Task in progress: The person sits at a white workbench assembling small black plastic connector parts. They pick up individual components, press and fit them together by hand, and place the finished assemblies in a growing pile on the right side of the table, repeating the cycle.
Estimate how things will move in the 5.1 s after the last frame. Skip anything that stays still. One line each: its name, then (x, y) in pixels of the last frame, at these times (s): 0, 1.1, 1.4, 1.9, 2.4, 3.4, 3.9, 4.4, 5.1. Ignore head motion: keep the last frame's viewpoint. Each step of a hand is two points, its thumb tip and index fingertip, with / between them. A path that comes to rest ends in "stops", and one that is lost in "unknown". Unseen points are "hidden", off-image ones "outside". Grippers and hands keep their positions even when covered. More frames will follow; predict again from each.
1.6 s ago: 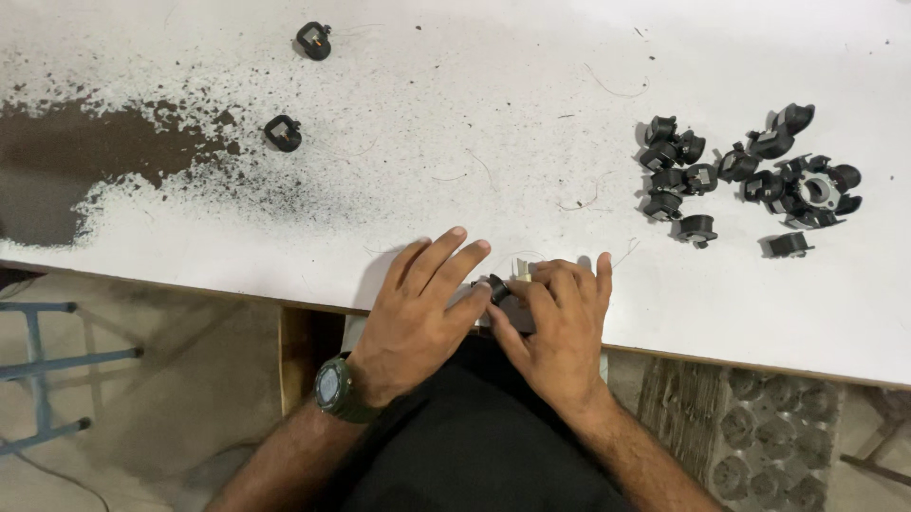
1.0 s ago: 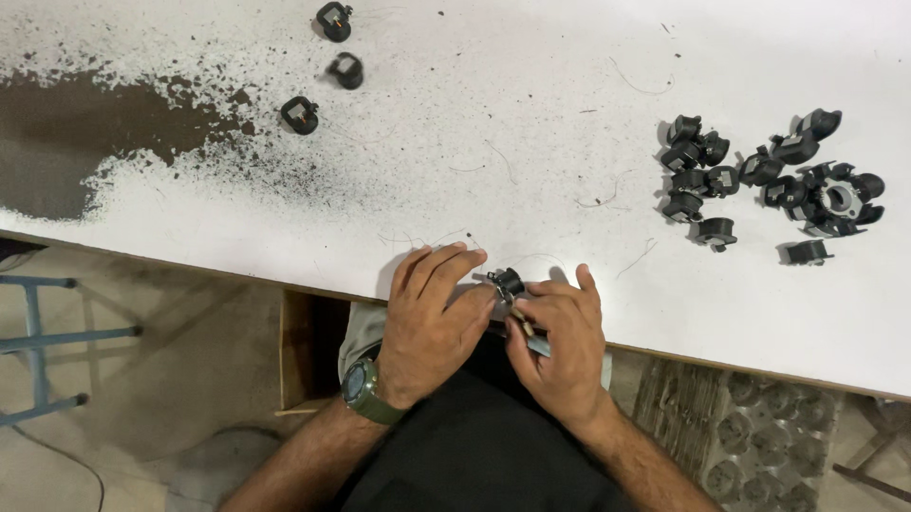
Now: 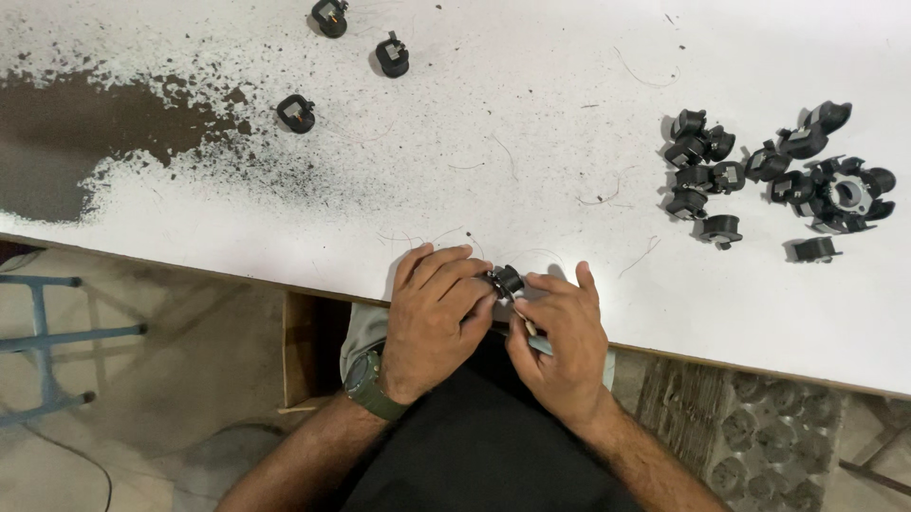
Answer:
small cutter blade with taped handle: (534, 333) (553, 272) (534, 264) (534, 271) (548, 274) (646, 258) (603, 266) (559, 259) (549, 302)
black plastic bobbin part: (507, 282) (506, 285) (511, 289) (504, 292) (509, 292) (619, 227) (659, 201) stops
black plastic bobbin part: (296, 114) (296, 114) (296, 114) (296, 114) (296, 114) (296, 114) (411, 195) (524, 275) (524, 276)
left hand: (487, 297)/(486, 292) (479, 286)/(479, 266) (496, 289)/(499, 279) (487, 305)/(490, 296) (485, 298)/(476, 298) (469, 243)/(453, 225) (343, 135)/(357, 116) (531, 290)/(514, 246) (501, 292)/(502, 281)
right hand: (516, 319)/(521, 308) (529, 310)/(536, 282) (506, 308)/(520, 277) (502, 316)/(519, 283) (519, 315)/(529, 288) (627, 261)/(639, 248) (604, 292)/(587, 277) (528, 299)/(545, 268) (532, 310)/(542, 297)

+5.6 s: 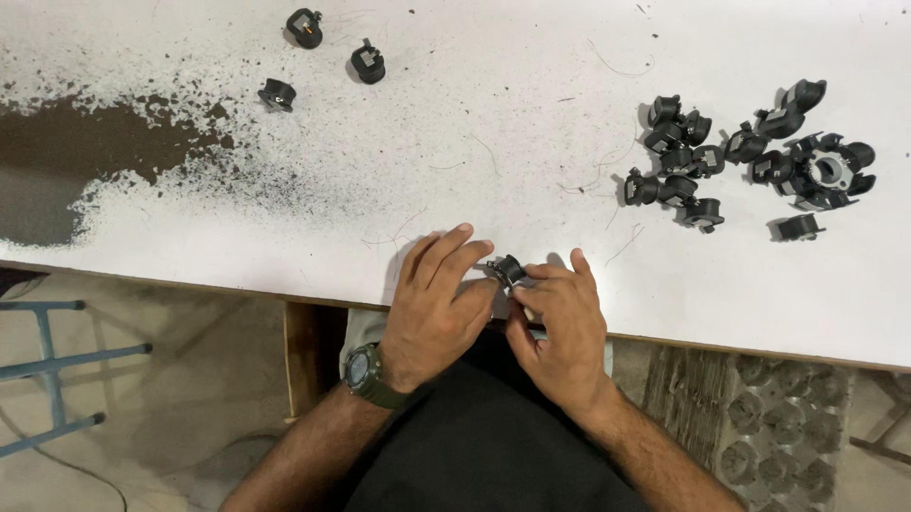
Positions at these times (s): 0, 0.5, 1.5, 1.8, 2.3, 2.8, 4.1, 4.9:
small cutter blade with taped handle: (532, 327) (533, 330) (536, 249) (533, 257) (530, 261) (524, 328) (526, 257) (523, 325)
black plastic bobbin part: (508, 270) (506, 270) (508, 271) (507, 277) (501, 282) (507, 287) (622, 194) (622, 194)
black plastic bobbin part: (369, 64) (369, 64) (369, 64) (369, 64) (369, 64) (369, 64) (495, 279) (500, 284)
left hand: (490, 290)/(487, 288) (487, 285)/(486, 283) (479, 284)/(482, 266) (483, 294)/(485, 283) (476, 291)/(471, 286) (488, 300)/(479, 297) (516, 292)/(492, 247) (484, 307)/(484, 290)
right hand: (513, 308)/(519, 295) (514, 310)/(517, 300) (510, 294)/(526, 264) (503, 297)/(519, 269) (504, 306)/(518, 274) (508, 323)/(515, 310) (500, 306)/(513, 265) (505, 319)/(517, 304)

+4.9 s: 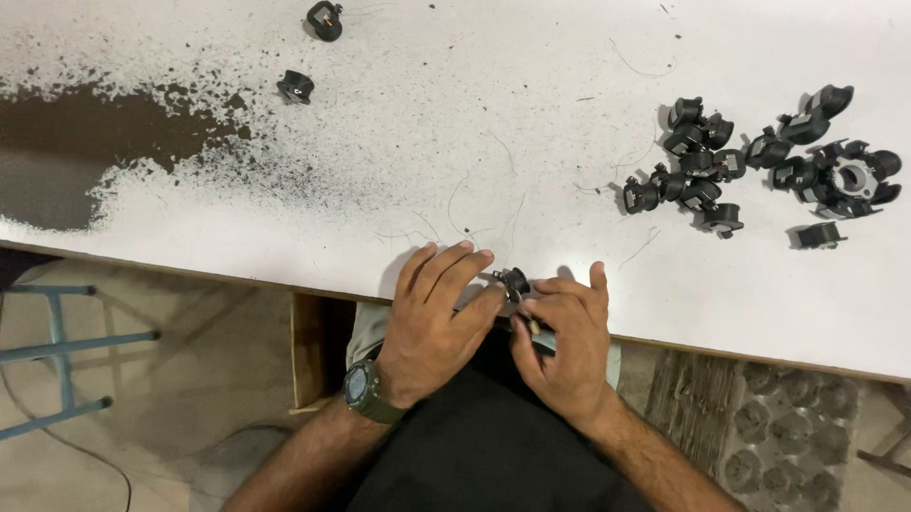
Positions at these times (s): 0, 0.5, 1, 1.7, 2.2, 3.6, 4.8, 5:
small cutter blade with taped handle: (534, 326) (532, 331) (532, 337) (560, 272) (544, 262) (611, 257) (561, 249) (541, 257)
black plastic bobbin part: (512, 283) (511, 283) (509, 281) (511, 279) (512, 279) (598, 232) (635, 215) (635, 215)
black plastic bobbin part: hidden (182, 104) (182, 104) (182, 104) (182, 104) (182, 104) (520, 274) (511, 272)
left hand: (495, 306)/(496, 289) (494, 308)/(495, 302) (491, 297)/(491, 297) (490, 279)/(484, 264) (488, 291)/(485, 286) (444, 246)/(431, 244) (499, 290)/(509, 248) (513, 309)/(502, 250)
right hand: (516, 318)/(529, 304) (512, 319)/(520, 308) (515, 321)/(521, 316) (533, 306)/(534, 282) (511, 298)/(527, 271) (588, 263)/(604, 249) (532, 298)/(547, 271) (525, 298)/(534, 270)

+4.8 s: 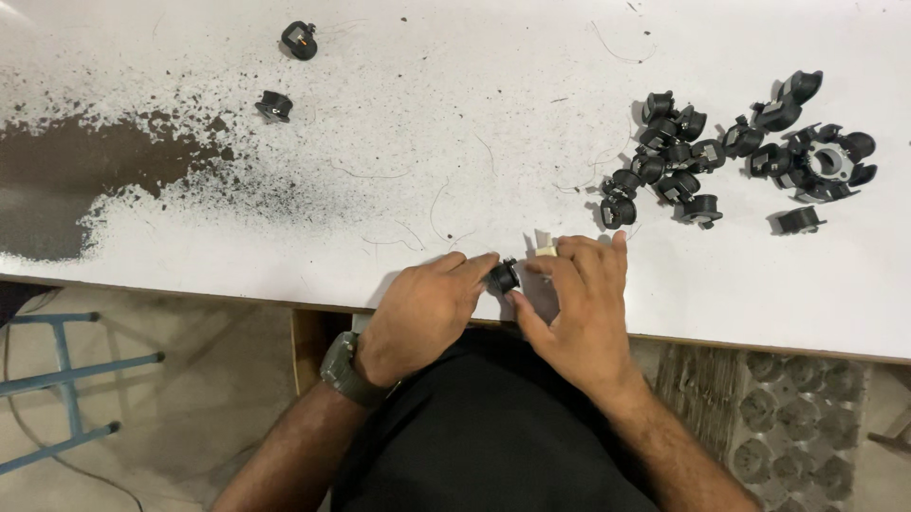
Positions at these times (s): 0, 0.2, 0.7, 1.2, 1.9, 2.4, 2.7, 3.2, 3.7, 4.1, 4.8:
small cutter blade with taped handle: (545, 249) (526, 257) (530, 256) (549, 258) (551, 256) (545, 326) (534, 323) (535, 331) (525, 335) (524, 331) (538, 253)
left hand: (485, 293)/(494, 250) (500, 311)/(486, 253) (489, 303)/(493, 257) (463, 316)/(455, 304) (479, 320)/(461, 289) (489, 296)/(489, 285) (494, 297)/(494, 284) (498, 300)/(496, 294) (489, 293)/(489, 289) (489, 296)/(492, 284) (485, 282)/(489, 271)
right hand: (519, 298)/(532, 271) (513, 299)/(520, 271) (508, 309)/(516, 270) (516, 301)/(537, 274) (527, 301)/(544, 275) (544, 330)/(561, 319) (521, 312)/(527, 299) (516, 314)/(522, 305) (512, 317)/(515, 313) (513, 309)/(508, 304) (507, 296)/(521, 263)

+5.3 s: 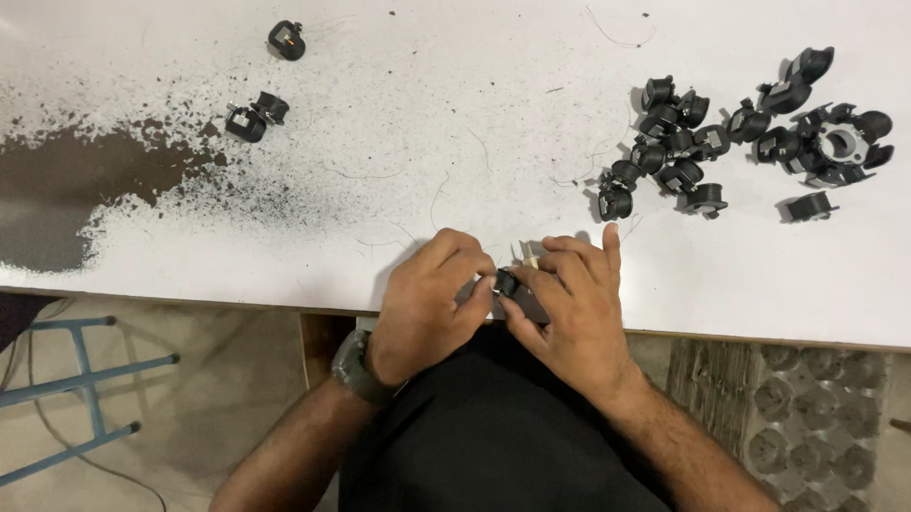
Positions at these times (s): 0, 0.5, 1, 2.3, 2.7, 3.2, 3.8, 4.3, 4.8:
small cutter blade with taped handle: (528, 257) (525, 309) (576, 280) (528, 262) (537, 264) (537, 327) (534, 331) (528, 342) (528, 334)
black plastic bobbin part: (505, 283) (504, 282) (546, 245) (606, 221) stops
black plastic bobbin part: (270, 108) (270, 108) (270, 108) (502, 288) (508, 284) (504, 284) stops
left hand: (486, 285)/(485, 275) (490, 294)/(480, 293) (468, 263)/(457, 255) (503, 317)/(510, 276) (477, 329)/(470, 318) (496, 305)/(488, 293) (499, 306)/(493, 302) (488, 298)/(486, 300) (485, 303)/(486, 293)
right hand: (506, 305)/(516, 269) (519, 318)/(518, 304) (556, 269)/(564, 255) (505, 311)/(520, 274) (510, 309)/(526, 278) (521, 322)/(528, 305) (513, 322)/(516, 307) (514, 321)/(511, 315) (518, 311)/(510, 303)

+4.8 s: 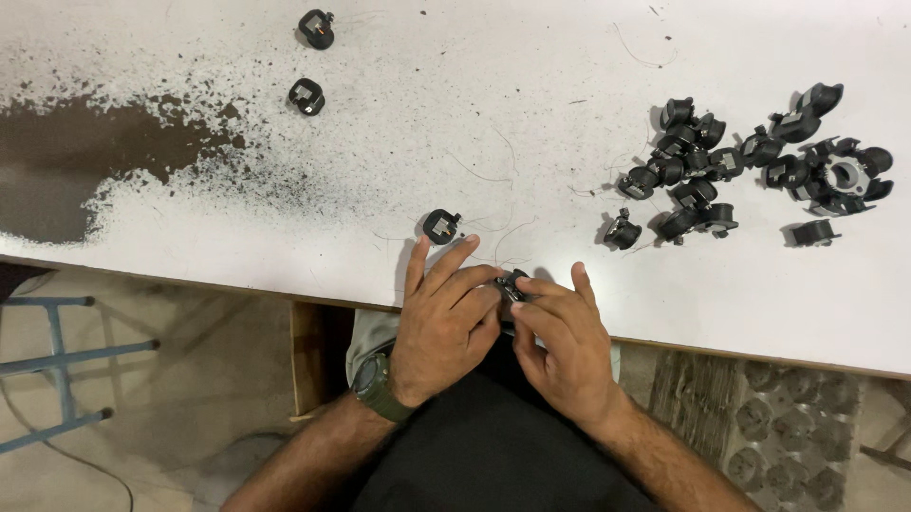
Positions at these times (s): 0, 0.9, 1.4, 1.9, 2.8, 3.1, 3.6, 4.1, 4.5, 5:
small cutter blade with taped handle: (535, 338) (540, 270) (559, 292) (538, 339) (540, 253) (543, 262) (533, 322) (531, 332) (533, 335) (522, 332)
black plastic bobbin part: (512, 284) (514, 293) (517, 291) (518, 294) (589, 196) stops
black plastic bobbin part: (441, 226) (441, 226) (441, 226) (441, 226) (504, 281) (522, 286) (509, 286) stops
left hand: (494, 305)/(496, 296) (493, 315)/(496, 304) (497, 308)/(486, 307) (500, 313)/(491, 307) (506, 299)/(491, 270) (491, 307)/(503, 270) (491, 302)/(489, 292) (491, 307)/(493, 303) stops
right hand: (526, 315)/(520, 307) (510, 314)/(525, 283) (531, 316)/(536, 300) (522, 330)/(525, 320) (504, 310)/(520, 265) (511, 306)/(528, 273) (522, 320)/(529, 306) (510, 321)/(517, 310) (515, 321)/(519, 312) (511, 319)/(510, 315)

